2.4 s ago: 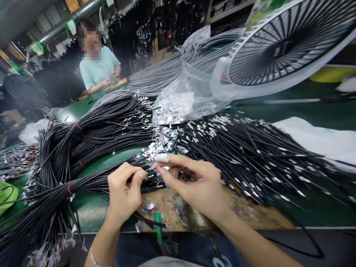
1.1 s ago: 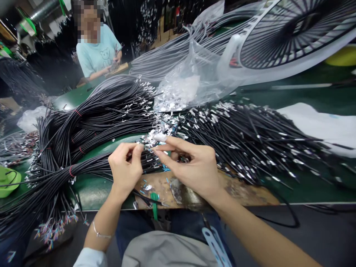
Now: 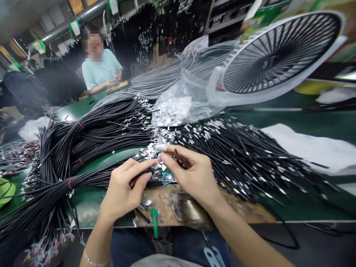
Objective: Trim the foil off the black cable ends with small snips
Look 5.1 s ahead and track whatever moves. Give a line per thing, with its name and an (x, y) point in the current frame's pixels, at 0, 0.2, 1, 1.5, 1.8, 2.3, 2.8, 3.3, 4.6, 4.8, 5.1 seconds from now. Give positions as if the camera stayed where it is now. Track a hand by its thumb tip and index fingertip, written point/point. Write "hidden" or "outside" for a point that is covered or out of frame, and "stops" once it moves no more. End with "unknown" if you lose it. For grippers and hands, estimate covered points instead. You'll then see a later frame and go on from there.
small brown snips: (181, 160) (183, 169) (178, 173) (176, 172) (175, 172) (185, 170) (179, 171) (175, 177) (181, 165) (177, 171) (171, 165)
black cable with foil end: (151, 165) (149, 165) (146, 167) (146, 165) (146, 165) (144, 171) (148, 169) (150, 167) (148, 167) (145, 164) (143, 163)
left hand: (149, 173)/(158, 162) (146, 169)/(150, 165) (146, 169)/(147, 171) (141, 165)/(144, 171) (139, 165)/(145, 172) (140, 167)/(146, 180) (151, 171)/(152, 174) (146, 170)/(150, 182) (145, 168)/(148, 170) (142, 167)/(144, 167) (142, 166)/(145, 162)
right hand: (161, 154)/(152, 151) (162, 161)/(153, 162) (159, 166)/(152, 154) (158, 165)/(150, 164) (156, 165)/(149, 165) (158, 164)/(154, 157) (156, 162)/(152, 159) (160, 166)/(146, 161) (155, 160)/(160, 173) (155, 163)/(156, 173) (154, 163)/(149, 160)

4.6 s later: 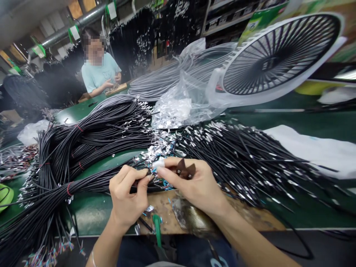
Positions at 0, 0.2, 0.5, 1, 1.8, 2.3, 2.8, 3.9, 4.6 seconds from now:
small brown snips: (184, 171) (180, 177) (174, 171) (179, 179) (179, 178) (175, 163) (198, 154) (177, 163) (182, 170)
left hand: (146, 174)/(150, 176) (143, 172)/(146, 173) (143, 172)/(146, 168) (144, 176)/(148, 170) (137, 170)/(144, 181) (148, 174)/(149, 178) (142, 172)/(146, 182) (145, 175)/(148, 183) (141, 175)/(146, 185)
right hand: (156, 166)/(162, 179) (157, 168)/(158, 179) (156, 169)/(150, 165) (158, 170)/(150, 176) (159, 169)/(153, 173) (153, 165)/(160, 172) (170, 154)/(172, 166) (154, 167)/(161, 183) (157, 168)/(159, 177)

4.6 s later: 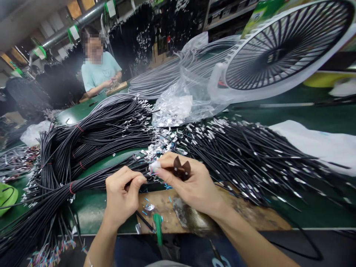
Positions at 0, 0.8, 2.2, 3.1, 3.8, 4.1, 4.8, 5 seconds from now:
small brown snips: (181, 169) (174, 177) (177, 177) (175, 162) (176, 171) (177, 155) (176, 197) (182, 158)
black cable with foil end: (146, 177) (140, 174) (143, 173) (146, 178) (147, 177) (150, 176) (142, 185) (146, 190)
left hand: (140, 175)/(145, 184) (137, 175)/(139, 178) (138, 173)/(143, 183) (145, 176)/(145, 186) (143, 174)/(145, 185) (146, 176)/(144, 183) (144, 177)/(141, 198) (147, 185)/(141, 198)
right hand: (156, 167)/(158, 177) (152, 169)/(145, 177) (155, 168)/(148, 173) (150, 171)/(157, 185) (152, 173)/(156, 183) (160, 163)/(170, 171) (152, 190)/(157, 205) (160, 168)/(177, 184)

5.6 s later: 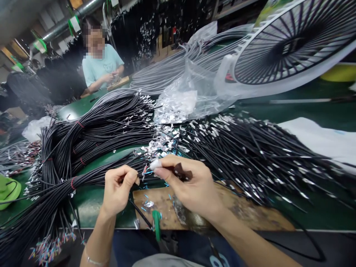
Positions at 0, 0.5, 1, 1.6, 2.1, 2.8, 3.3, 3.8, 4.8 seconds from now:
small brown snips: (181, 173) (178, 195) (179, 174) (174, 179) (183, 159) (189, 179) (189, 172) (186, 177) (176, 170)
black cable with foil end: (139, 176) (144, 183) (142, 173) (149, 171) (148, 175) (148, 173) (152, 177) (144, 174) (139, 171)
left hand: (136, 171)/(138, 186) (147, 176)/(139, 196) (140, 171)/(142, 177) (145, 172)/(147, 174) (145, 173)/(146, 178) (145, 171)/(145, 178) (146, 175)/(148, 179) (140, 169)/(145, 180) (137, 164)/(138, 184)
right hand: (155, 166)/(154, 176) (151, 189)/(158, 205) (158, 167)/(160, 177) (163, 171)/(155, 173) (159, 165)/(155, 165) (161, 170)/(158, 166) (160, 173)/(156, 166) (158, 173)/(153, 165) (151, 166)/(144, 153)

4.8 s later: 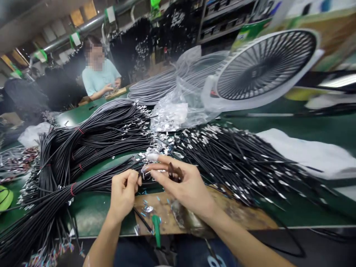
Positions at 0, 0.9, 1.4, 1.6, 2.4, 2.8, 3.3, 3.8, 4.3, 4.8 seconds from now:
small brown snips: (175, 173) (179, 167) (179, 178) (183, 173) (177, 172) (178, 176) (177, 175) (179, 175) (174, 179) (190, 173)
black cable with foil end: (140, 175) (147, 175) (145, 175) (144, 175) (144, 177) (146, 179) (144, 177) (147, 178) (145, 174) (140, 216)
left hand: (138, 168)/(139, 188) (143, 175)/(146, 181) (142, 174)/(145, 182) (142, 174)/(145, 183) (140, 173)/(144, 183) (142, 176)/(146, 187) (139, 173)/(144, 183) (143, 177)/(146, 183) (142, 172)/(145, 177) (141, 216)/(147, 217)
right hand: (151, 169)/(144, 158) (153, 168)/(149, 161) (157, 169)/(152, 163) (160, 167)/(156, 167) (156, 170)/(154, 174) (156, 173)/(154, 177) (157, 171)/(155, 179) (155, 176)/(154, 179) (157, 177)/(158, 186) (164, 170)/(169, 180)

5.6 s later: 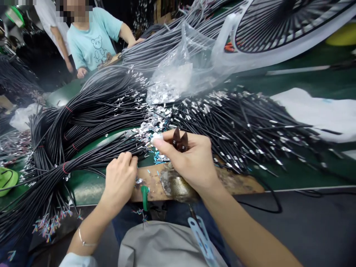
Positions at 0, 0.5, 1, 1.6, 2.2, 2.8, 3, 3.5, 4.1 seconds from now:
small brown snips: (180, 140) (173, 144) (173, 146) hidden hidden (168, 154) (162, 160) (157, 139) (153, 121)
black cable with foil end: (136, 156) (142, 144) (139, 149) (136, 147) (136, 149) (136, 153) (133, 153) (129, 149) (128, 157)
left hand: (133, 164)/(137, 163) (135, 153)/(145, 139) (135, 152)/(141, 150) (132, 149)/(134, 150) (133, 149)/(134, 152) (132, 152)/(137, 161) (129, 150)/(136, 163) (131, 150)/(130, 152) (132, 155)/(132, 160)
right hand: (155, 140)/(161, 152) (152, 140)/(152, 148) (150, 143)/(149, 152) (149, 145)/(154, 140) (148, 149)/(150, 144) (145, 147)/(141, 148) (147, 148)/(137, 152) unknown

